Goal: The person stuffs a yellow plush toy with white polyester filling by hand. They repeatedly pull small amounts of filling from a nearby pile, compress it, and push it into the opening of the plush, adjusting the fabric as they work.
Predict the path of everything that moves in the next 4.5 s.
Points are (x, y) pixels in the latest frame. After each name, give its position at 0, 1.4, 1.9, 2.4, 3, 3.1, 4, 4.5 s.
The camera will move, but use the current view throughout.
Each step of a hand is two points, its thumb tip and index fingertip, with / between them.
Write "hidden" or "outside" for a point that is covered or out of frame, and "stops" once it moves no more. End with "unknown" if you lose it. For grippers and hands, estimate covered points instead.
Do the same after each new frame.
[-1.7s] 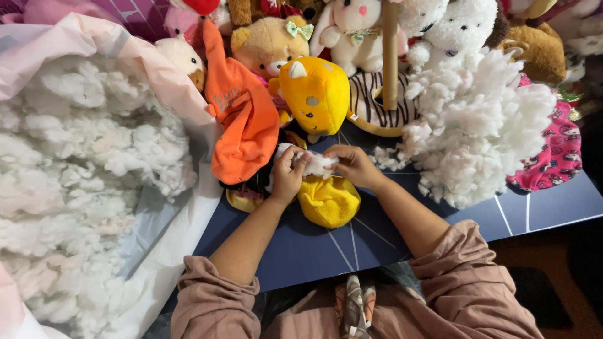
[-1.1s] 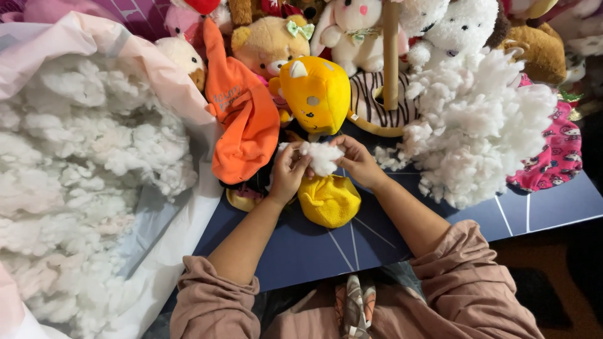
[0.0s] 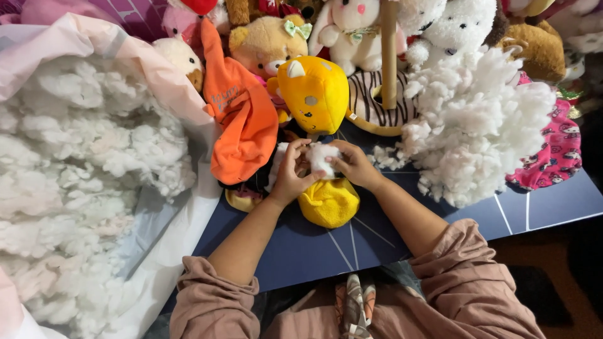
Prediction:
yellow plush toy shell: (330, 202) (331, 203) (327, 193) (325, 183) (322, 183) (324, 184) (321, 184) (331, 187)
small wad of white filling: (323, 159) (343, 139) (334, 149) (327, 156) (321, 157) (323, 154) (322, 160) (325, 168)
left hand: (326, 173)/(310, 141) (329, 180)/(330, 164) (312, 167)/(322, 171) (306, 159)/(309, 149) (308, 158)/(308, 151) (310, 160)/(309, 152) (308, 163)/(309, 144) (324, 181)/(323, 155)
right hand: (324, 160)/(320, 153) (337, 145)/(340, 127) (336, 154)/(332, 138) (330, 160)/(323, 144) (326, 162)/(322, 144) (330, 159)/(326, 144) (320, 177)/(328, 149) (334, 168)/(325, 164)

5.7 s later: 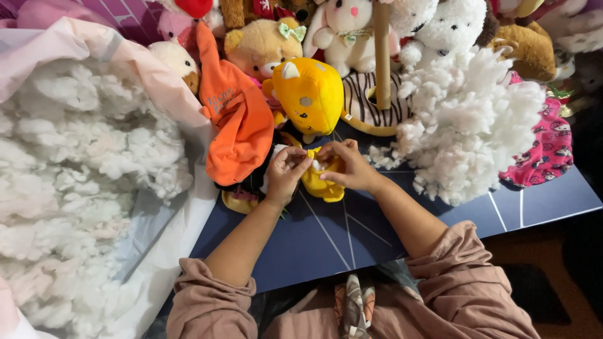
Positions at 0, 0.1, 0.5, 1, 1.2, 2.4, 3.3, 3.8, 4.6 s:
yellow plush toy shell: (323, 181) (324, 181) (322, 180) (322, 177) (324, 181) (331, 188) (327, 186) (327, 190) (320, 195)
small tuft of white filling: (380, 157) (380, 157) (380, 157) (380, 157) (380, 157) (333, 151) hidden hidden hidden
left hand: (313, 158)/(305, 151) (314, 159)/(307, 152) (313, 158)/(305, 151) (313, 159)/(309, 154) (315, 162)/(314, 158) (319, 164)/(320, 161) (315, 170)/(318, 154) (312, 169)/(317, 160) (310, 161)/(310, 155)
right hand: (317, 181)/(318, 157) (315, 169)/(316, 157) (318, 174)/(314, 168) (314, 188)/(316, 169) (312, 190)/(318, 176) (333, 156)/(328, 146) (321, 168)/(317, 163) (321, 175)/(322, 171) (325, 187)/(320, 173)

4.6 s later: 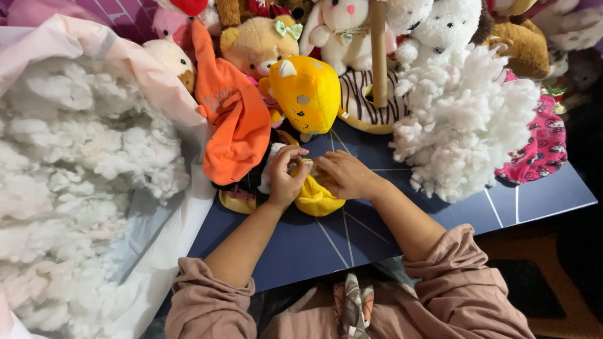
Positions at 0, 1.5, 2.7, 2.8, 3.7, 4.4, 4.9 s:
yellow plush toy shell: (318, 193) (313, 175) (317, 176) (319, 175) (321, 175) (321, 174) (327, 190)
left hand: (307, 159)/(307, 153) (311, 164)/(307, 144) (312, 160)/(306, 149) (313, 163)/(306, 148) (313, 161)/(307, 149) (309, 157)/(308, 148) (318, 177)/(326, 162)
right hand: (322, 185)/(317, 171) (320, 179)/(317, 160) (324, 173)/(335, 167) (328, 171)/(340, 158) (372, 118)/(377, 107) (404, 100)/(410, 91) (426, 80)/(437, 71)

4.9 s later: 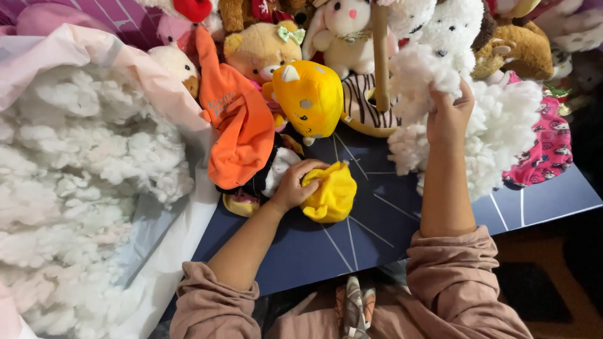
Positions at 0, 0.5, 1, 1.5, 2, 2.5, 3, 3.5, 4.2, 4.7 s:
yellow plush toy shell: (330, 192) (327, 192) (320, 205) (319, 206) (320, 210) (327, 219) stops
large handful of white filling: (426, 75) (337, 146) (336, 144) (324, 159) (318, 163) (334, 158) (324, 152) (314, 158) (321, 153) (324, 154)
left hand: (321, 179)/(329, 164) (323, 182)/(309, 140) (312, 189)/(300, 138) (324, 178)/(319, 141) (319, 187)/(297, 132) (347, 181)/(329, 131) (300, 157)/(305, 131) (304, 154)/(297, 137) (335, 139)/(327, 136) (329, 156)/(314, 130)
right hand: (428, 82)/(440, 73) (340, 139)/(340, 115) (334, 154)/(336, 128) (329, 170)/(327, 131) (336, 169)/(317, 144) (341, 154)/(328, 134) (346, 150)/(332, 137) (308, 182)/(310, 136) (327, 165)/(322, 142) (332, 161)/(323, 143)

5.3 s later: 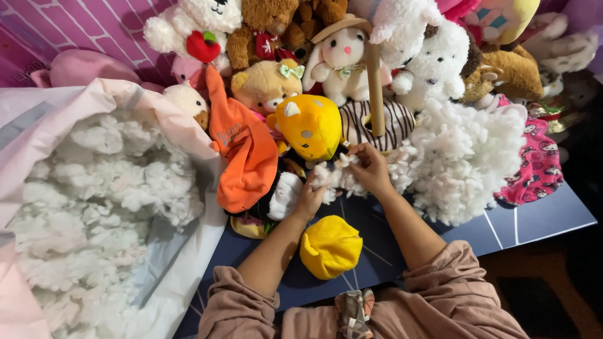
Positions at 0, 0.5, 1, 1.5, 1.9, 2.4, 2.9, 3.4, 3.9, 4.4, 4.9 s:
large handful of white filling: (337, 177) (330, 182) (333, 182) (328, 179) (331, 182) (329, 173) (326, 177) (334, 169) (329, 180) stops
left hand: (328, 180)/(318, 159) (335, 185)/(329, 158) (324, 187)/(328, 163) (320, 180)/(316, 164) (321, 184)/(319, 167) (316, 181)/(312, 165) (336, 181)/(319, 165) (331, 186)/(312, 163) (334, 188)/(324, 167) (328, 175)/(324, 170) (343, 186)/(329, 170)
right hand: (349, 165)/(349, 152) (341, 179)/(328, 173) (335, 170)/(336, 163) (327, 195)/(332, 168) (351, 167)/(347, 155) (354, 174)/(347, 151) (332, 178)/(336, 167) (349, 161)/(351, 147) (337, 173)/(349, 163) (328, 182)/(329, 174) (340, 175)/(337, 166)

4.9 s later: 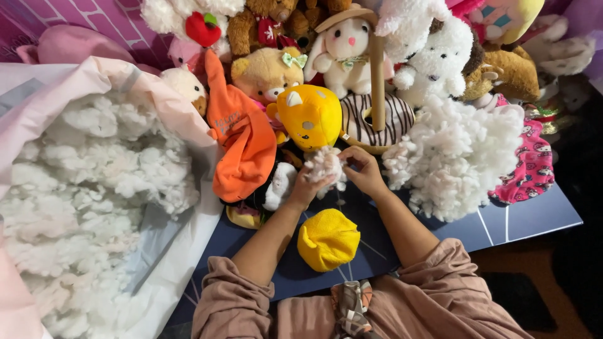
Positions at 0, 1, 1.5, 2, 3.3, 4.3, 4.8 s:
left hand: (340, 178)/(327, 161) (333, 171)/(323, 162) (331, 176)/(319, 169) (336, 179)/(320, 160) (327, 174)/(325, 169) (319, 161)/(316, 160) (315, 154)/(317, 157)
right hand: (338, 167)/(336, 158) (351, 153)/(348, 149) (333, 175)/(331, 166) (345, 164)/(334, 153) (336, 171)/(335, 151) (337, 159)/(337, 159) (338, 177)/(334, 169)

